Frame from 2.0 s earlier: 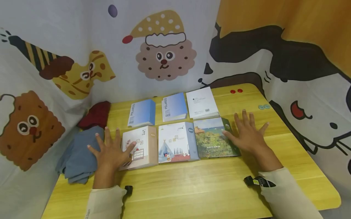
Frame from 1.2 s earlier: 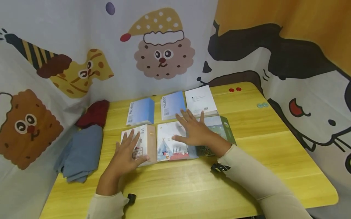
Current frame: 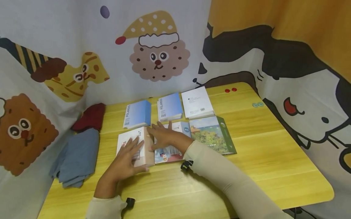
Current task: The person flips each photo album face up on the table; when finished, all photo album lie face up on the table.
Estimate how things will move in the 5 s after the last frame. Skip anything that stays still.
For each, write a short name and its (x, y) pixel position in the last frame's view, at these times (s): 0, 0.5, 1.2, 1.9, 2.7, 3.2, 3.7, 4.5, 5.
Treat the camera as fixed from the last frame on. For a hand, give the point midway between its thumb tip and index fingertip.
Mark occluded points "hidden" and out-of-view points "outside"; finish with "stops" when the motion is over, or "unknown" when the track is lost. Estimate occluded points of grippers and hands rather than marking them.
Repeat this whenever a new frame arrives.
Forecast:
pink-spined album with room illustration: (135, 148) (135, 147) (136, 145) (131, 139) (128, 147) (129, 149) stops
left hand: (146, 155) (146, 154) (142, 151) (126, 143) (117, 146) (117, 148) (122, 146) (174, 146) (186, 152)
right hand: (148, 139) (148, 139) (147, 138) (136, 130) (131, 150) (134, 154) (147, 141) (178, 128) (183, 129)

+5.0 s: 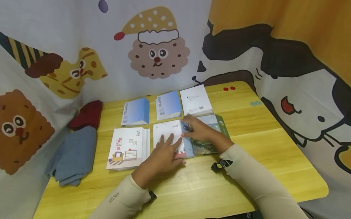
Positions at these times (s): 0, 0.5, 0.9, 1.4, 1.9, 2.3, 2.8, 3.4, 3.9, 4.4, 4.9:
blue-spined album with tent illustration: (172, 141) (172, 141) (173, 140) (174, 139) (178, 135) (169, 136) (168, 136) (168, 139) stops
left hand: (185, 150) (185, 150) (184, 149) (179, 147) (176, 142) (167, 142) (161, 139) (159, 140) (172, 140) (200, 139) (214, 142)
right hand: (182, 127) (183, 128) (182, 127) (179, 125) (179, 117) (176, 132) (175, 139) (176, 139) (195, 127) (214, 120) (220, 120)

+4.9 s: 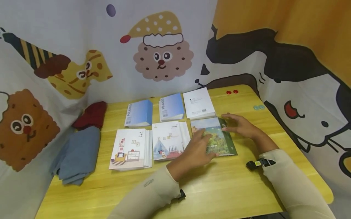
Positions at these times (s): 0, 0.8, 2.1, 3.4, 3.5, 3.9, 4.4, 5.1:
green landscape album: (213, 137) (213, 137) (224, 132) (215, 136) (216, 137) (214, 139) stops
left hand: (216, 144) (220, 146) (222, 141) (211, 139) (210, 141) (208, 143) (201, 141) (153, 122)
right hand: (223, 123) (223, 124) (230, 118) (218, 127) (218, 128) (216, 130) (215, 128) (187, 125)

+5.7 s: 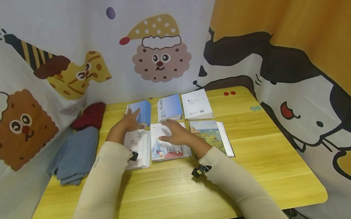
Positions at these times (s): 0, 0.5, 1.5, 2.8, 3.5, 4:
left hand: (142, 116) (141, 116) (138, 112) (125, 111) (128, 111) (150, 108)
right hand: (161, 130) (153, 131) (146, 124) (151, 118) (163, 112) (173, 108)

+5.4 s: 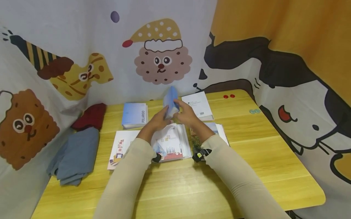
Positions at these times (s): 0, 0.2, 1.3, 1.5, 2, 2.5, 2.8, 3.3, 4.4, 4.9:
blue gradient Polaroid album: (171, 103) (172, 101) (160, 108) (161, 109) stops
white photo album: (197, 107) (197, 107) (197, 107) (197, 107) (197, 107) (197, 107) (197, 107) (197, 107) (200, 98) (195, 100)
left hand: (171, 112) (171, 109) (155, 109) (156, 110) (160, 110) (176, 111) (186, 112) (195, 116) (199, 107) (196, 100)
right hand: (175, 106) (174, 106) (169, 113) (170, 113) (182, 107) (199, 103) (206, 105) (205, 108) (207, 98) (201, 102)

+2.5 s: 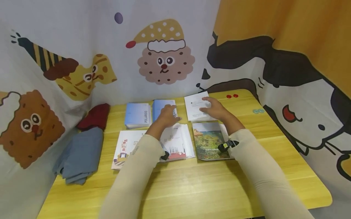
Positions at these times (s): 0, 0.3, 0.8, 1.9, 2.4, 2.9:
white photo album: (200, 106) (200, 106) (200, 107) (203, 98) (198, 100) (196, 104)
left hand: (179, 111) (189, 112) (198, 115) (202, 107) (199, 100) (191, 105)
right hand: (202, 103) (209, 105) (208, 108) (210, 98) (204, 102) (206, 107)

